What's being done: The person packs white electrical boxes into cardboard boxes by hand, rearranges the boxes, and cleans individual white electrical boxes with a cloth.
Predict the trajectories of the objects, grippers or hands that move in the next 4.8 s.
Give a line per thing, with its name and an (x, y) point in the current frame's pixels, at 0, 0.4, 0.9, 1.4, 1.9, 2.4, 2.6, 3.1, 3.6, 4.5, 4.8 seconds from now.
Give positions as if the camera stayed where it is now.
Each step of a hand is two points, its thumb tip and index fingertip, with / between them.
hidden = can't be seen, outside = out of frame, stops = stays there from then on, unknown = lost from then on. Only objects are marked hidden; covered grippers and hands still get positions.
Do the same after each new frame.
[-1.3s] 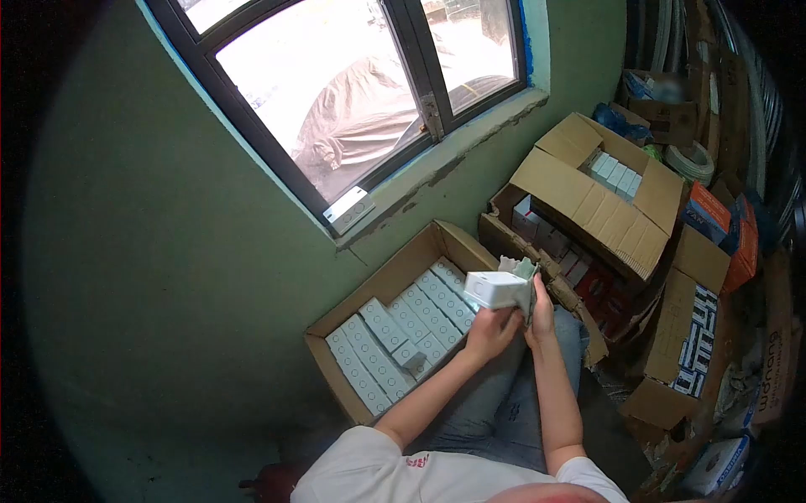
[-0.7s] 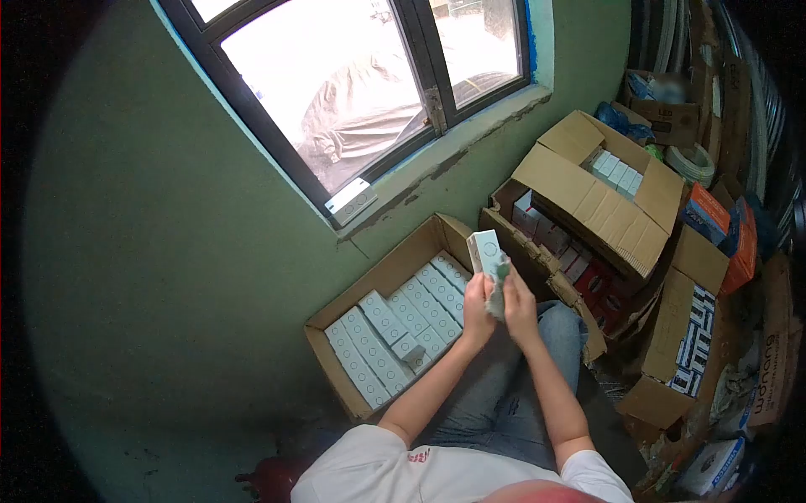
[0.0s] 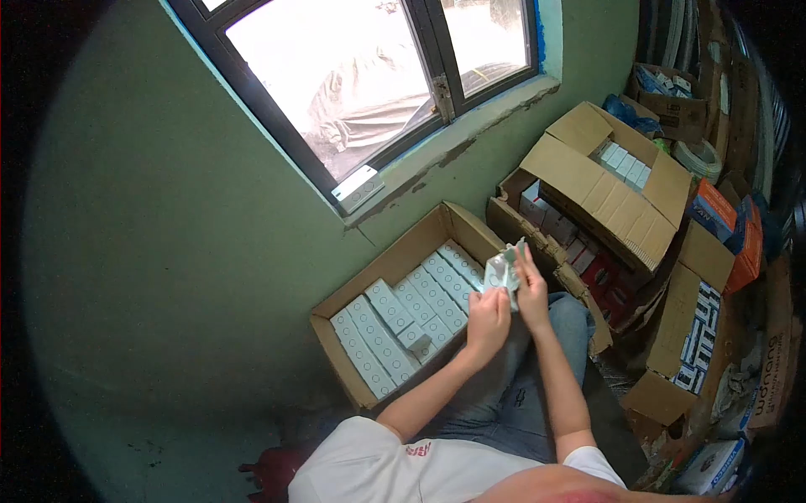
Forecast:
white electrical box: (500, 277) (512, 273) (512, 282) (522, 267) (502, 264) (515, 274) (493, 276) (489, 276) (419, 195) (357, 179) (235, 267)
green cleaning cloth: (514, 262) (529, 271) (530, 272) (531, 293) (507, 290) (530, 277) (519, 277) (505, 275) (490, 259) (506, 289) (503, 287)
left hand: (504, 292)/(504, 302) (518, 295)/(514, 304) (511, 293)/(507, 305) (515, 282)/(511, 286) (484, 275)/(486, 284) (496, 283)/(498, 295) (465, 274)/(484, 279) (489, 302)/(471, 265) (426, 228)/(400, 185) (371, 181)/(350, 151) unknown
right hand: (518, 265)/(516, 247) (533, 272)/(537, 251) (540, 269)/(531, 260) (518, 284)/(505, 278) (507, 278)/(496, 272) (529, 263)/(508, 256) (524, 261)/(509, 259) (515, 261)/(506, 253) (514, 277)/(506, 265) (526, 278)/(508, 271) (522, 275)/(502, 269)

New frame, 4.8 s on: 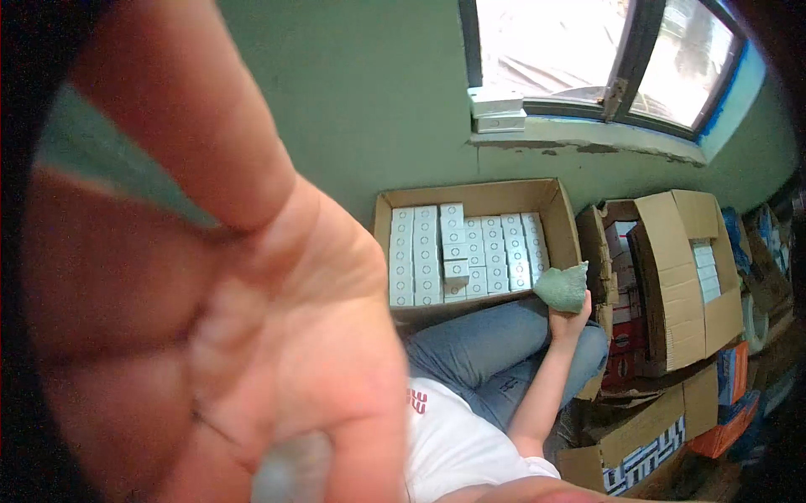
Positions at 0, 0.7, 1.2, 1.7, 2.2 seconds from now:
green cleaning cloth: (563, 287) (595, 298) (594, 304) (583, 301) (559, 343)
black folded umbrella: hidden hidden hidden (132, 433) (46, 338)
right hand: (584, 289)/(573, 272) (615, 305)/(609, 282) (587, 279)/(587, 274) (609, 299)/(603, 290) (555, 303)/(552, 283)

